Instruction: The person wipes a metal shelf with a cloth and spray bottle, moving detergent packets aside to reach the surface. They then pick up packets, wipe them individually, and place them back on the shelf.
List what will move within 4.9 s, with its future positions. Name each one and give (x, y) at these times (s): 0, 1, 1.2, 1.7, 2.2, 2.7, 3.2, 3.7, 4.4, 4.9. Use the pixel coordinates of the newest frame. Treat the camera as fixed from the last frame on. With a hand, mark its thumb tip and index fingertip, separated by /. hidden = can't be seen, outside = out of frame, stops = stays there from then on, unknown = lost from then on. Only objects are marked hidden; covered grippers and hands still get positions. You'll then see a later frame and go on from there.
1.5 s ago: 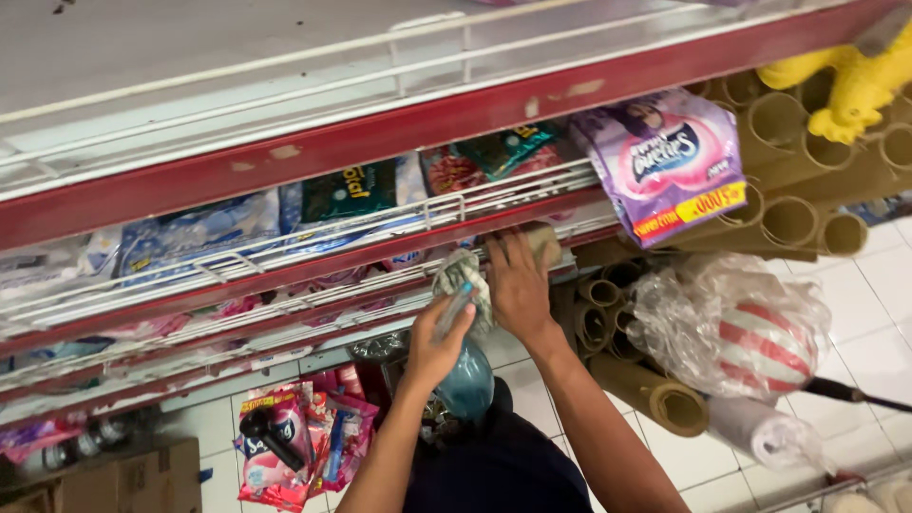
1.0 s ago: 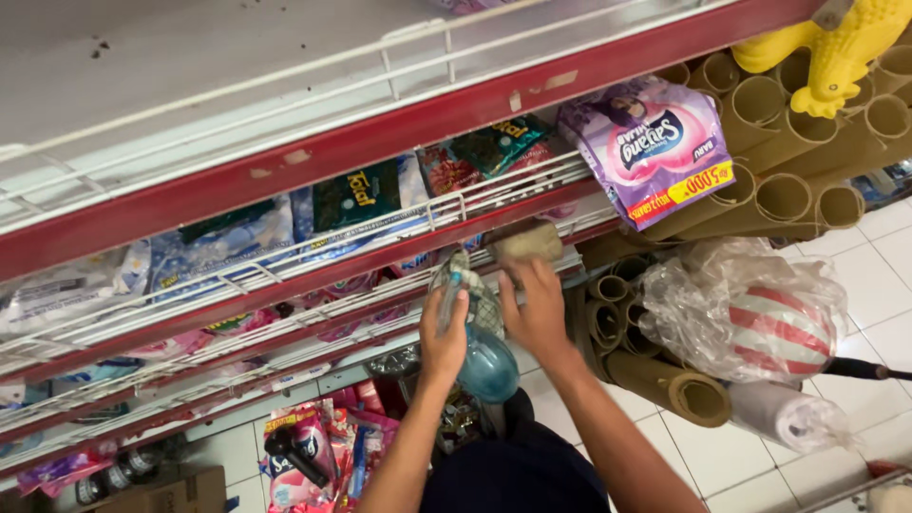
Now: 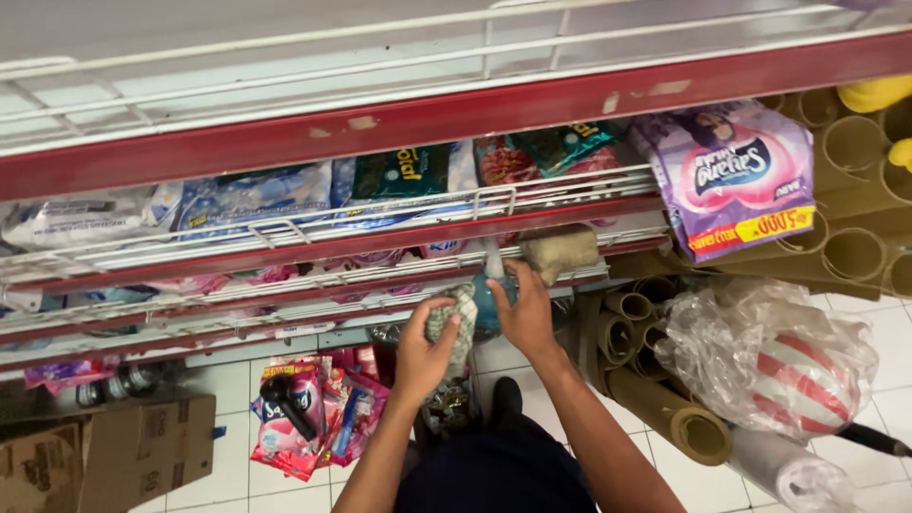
checkered cloth: (453, 325) (357, 456) (330, 466) (296, 468) (292, 475) (295, 463) (213, 439) outside outside (322, 491)
black barcode scanner: (286, 405) (286, 405) (286, 405) (264, 408) (250, 430) (238, 436) (185, 481) outside (153, 509) (267, 440)
pink Sayang detergent packet: (289, 418) (289, 418) (289, 418) (289, 418) (289, 418) (289, 418) (257, 435) (182, 449) (241, 431) (352, 385)
left hand: (457, 319)/(453, 305) (330, 474)/(323, 465) (321, 471)/(334, 467) (278, 426)/(247, 429) (245, 446)/(229, 445) (242, 449)/(238, 445) (194, 493)/(187, 482) outside outside/(176, 504) (302, 476)/(298, 442)
right hand: (488, 282)/(503, 263) (373, 441)/(367, 421) (338, 473)/(322, 444) (298, 468)/(306, 439) (293, 473)/(301, 447) (294, 458)/(307, 423) (224, 425)/(213, 393) outside outside (357, 505)/(347, 498)

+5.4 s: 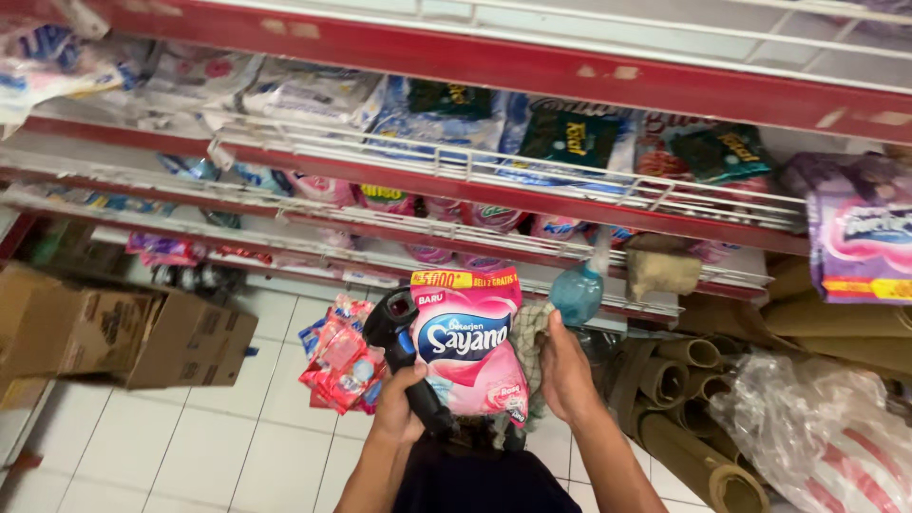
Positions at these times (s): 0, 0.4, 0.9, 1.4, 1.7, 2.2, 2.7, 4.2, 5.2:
checkered cloth: (530, 349) (479, 416) (459, 318) (451, 390) (416, 368) (430, 362) (427, 358) (360, 430) (273, 477)
black barcode scanner: (400, 346) (376, 354) (377, 361) (307, 381) (333, 384) (254, 386) (302, 364) (302, 383) (356, 366)
pink Sayang detergent packet: (469, 342) (462, 339) (416, 350) (378, 371) (377, 365) (331, 354) (376, 348) (306, 336) (286, 383)
left hand: (424, 368)/(426, 335) (405, 372)/(400, 344) (414, 388)/(410, 345) (345, 405)/(347, 353) (366, 407)/(367, 358) (292, 400)/(307, 344) (335, 379)/(350, 329) (328, 387)/(325, 351) (260, 406)/(255, 380)
right hand: (553, 313)/(526, 313) (483, 352)/(509, 301) (436, 389)/(431, 349) (457, 346)/(456, 354) (399, 396)/(394, 367) (419, 360)/(429, 329) (435, 388)/(427, 321) (349, 370)/(357, 329) (317, 399)/(314, 369)

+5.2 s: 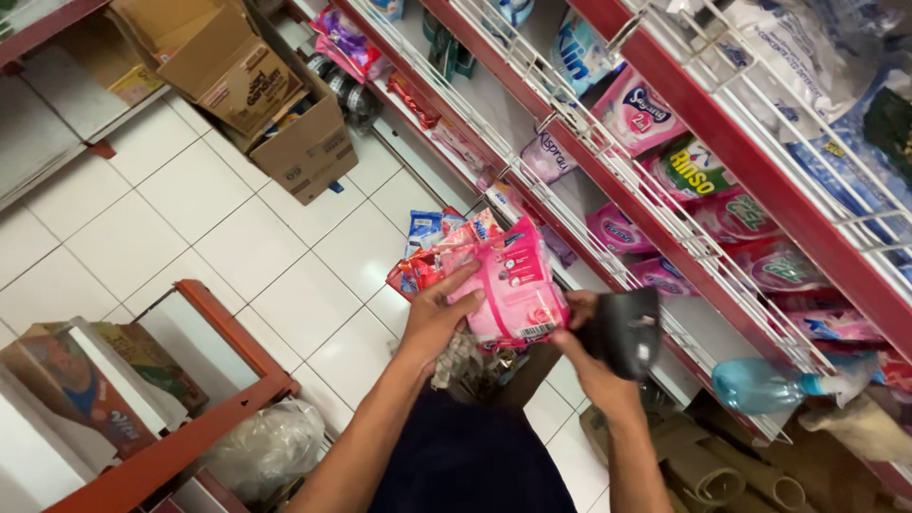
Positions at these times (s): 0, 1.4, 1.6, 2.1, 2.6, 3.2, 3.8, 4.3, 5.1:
checkered cloth: (459, 363) (423, 325) (436, 346) (515, 374) (618, 333) outside outside outside outside
black barcode scanner: (623, 335) (595, 323) (608, 320) (650, 333) (830, 417) outside outside outside outside
pink Sayang detergent packet: (510, 289) (512, 285) (539, 320) (598, 305) (822, 297) outside hidden hidden hidden
left hand: (484, 296)/(479, 265) (489, 306)/(486, 263) (520, 335)/(517, 288) (578, 321)/(577, 290) (772, 326)/(794, 232) outside unknown
right hand: (553, 332)/(571, 306) (573, 330)/(578, 317) (576, 339)/(592, 313) (612, 347)/(612, 332) (753, 379)/(788, 365) outside unknown

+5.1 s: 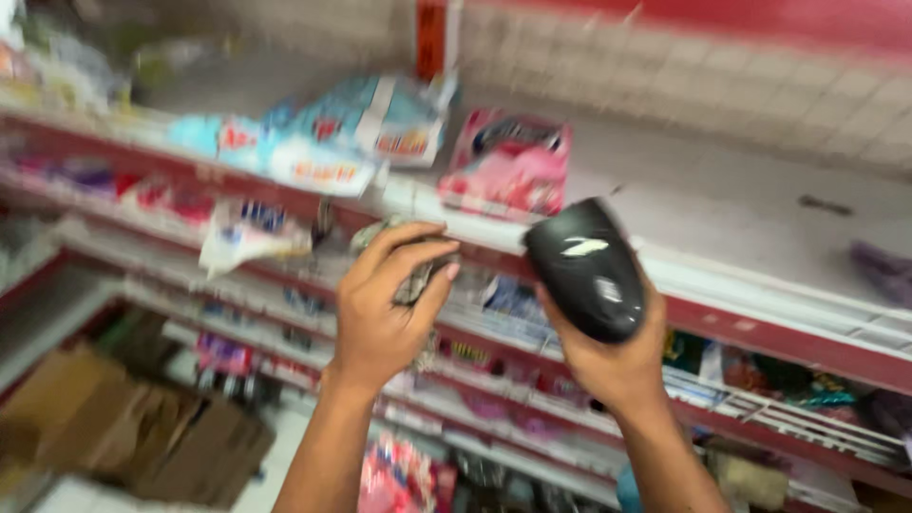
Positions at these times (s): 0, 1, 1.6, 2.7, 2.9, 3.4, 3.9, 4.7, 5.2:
checkered cloth: (392, 256) outside outside (364, 488) (364, 506) outside outside (502, 480) (503, 498)
black barcode scanner: (584, 271) outside outside outside outside outside (518, 458) (582, 353) (605, 340)
red So Klin detergent packet: (399, 477) (399, 477) (377, 497) (363, 490) (375, 479) outside (423, 499) (481, 467) (474, 487)
left hand: (454, 268)/(447, 243) outside outside/(340, 493) outside outside/(335, 491) outside/(361, 492) (393, 504)/(403, 473) (448, 470)/(460, 445) (422, 498)/(469, 471)
right hand: (541, 289)/(567, 242) outside outside outside/(364, 508) outside outside/(440, 500) (526, 510)/(543, 469) (589, 397)/(630, 362) outside/(463, 498)

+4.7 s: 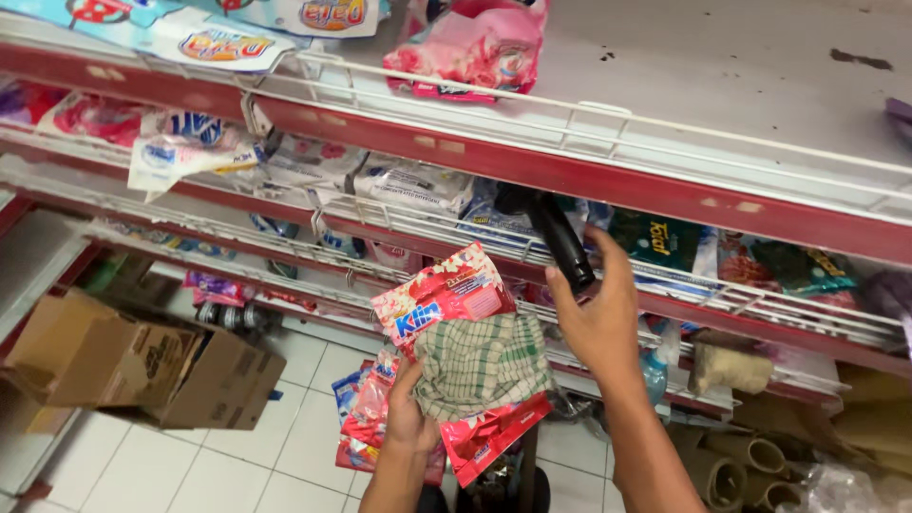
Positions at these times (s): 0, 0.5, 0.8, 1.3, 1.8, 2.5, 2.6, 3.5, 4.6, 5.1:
checkered cloth: (479, 365) (470, 379) (454, 391) (493, 397) (451, 422) (397, 434) (390, 439) (383, 408) (441, 478) (446, 472)
black barcode scanner: (550, 228) (566, 214) stops
red So Klin detergent packet: (463, 356) (455, 375) (424, 362) (431, 422) (410, 389) (366, 397) (356, 404) (331, 426) (415, 389) (457, 399)
left hand: (422, 360)/(435, 336) (397, 386)/(444, 359) (373, 395)/(418, 363) (354, 420)/(394, 377) (416, 423)/(420, 402) (359, 450)/(383, 414) (341, 452)/(378, 415) (278, 444)/(335, 404) (373, 404)/(408, 380) (407, 377)/(439, 359)
right hand: (555, 272)/(599, 230) (451, 431)/(429, 381) (437, 432)/(422, 395) (477, 369)/(470, 363) (458, 447)/(449, 413) (368, 511)/(364, 445) (382, 500)/(375, 453) (392, 422)/(393, 394) (446, 460)/(445, 427) (518, 422)/(508, 397)

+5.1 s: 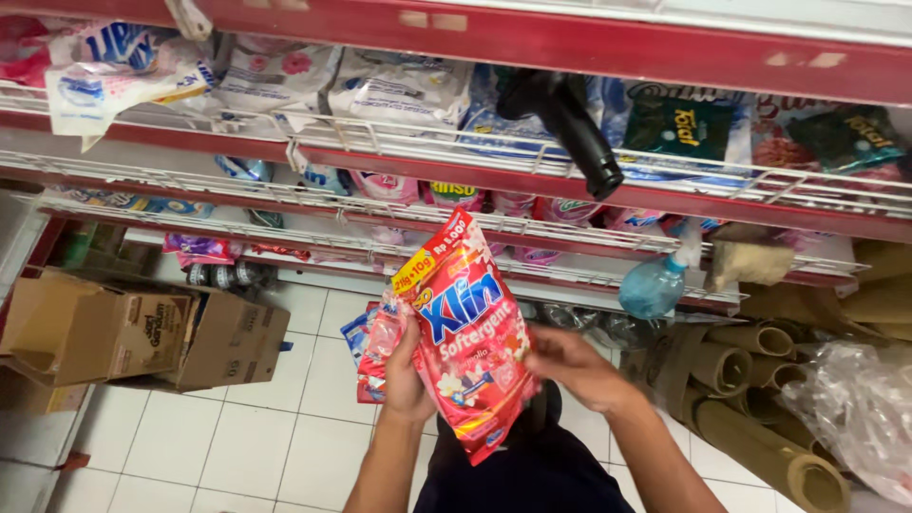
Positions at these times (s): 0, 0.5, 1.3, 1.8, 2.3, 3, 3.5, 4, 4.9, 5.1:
black barcode scanner: (563, 121) (563, 121) (563, 121) (563, 121) (554, 154) (454, 313) (385, 389) (387, 387) (554, 214) (566, 179)
red So Klin detergent packet: (465, 335) (447, 304) (446, 304) (430, 252) (416, 259) (356, 351) (318, 371) (330, 366) (402, 283) (417, 284)
left hand: (409, 317)/(441, 295) (440, 346)/(444, 324) (462, 345)/(431, 304) (465, 303)/(435, 260) (452, 311)/(417, 270) (388, 393)/(340, 362) (347, 413)/(316, 380) (354, 409)/(328, 373) (440, 352)/(424, 313) (454, 351)/(434, 306)
right hand: (530, 352)/(518, 327) (479, 353)/(477, 322) (513, 297)/(507, 298) (647, 199)/(582, 199) (584, 245)/(549, 234) (459, 336)/(456, 318) (414, 400)/(421, 395) (416, 398)/(430, 402) (572, 269)/(583, 213) (567, 226)/(582, 171)

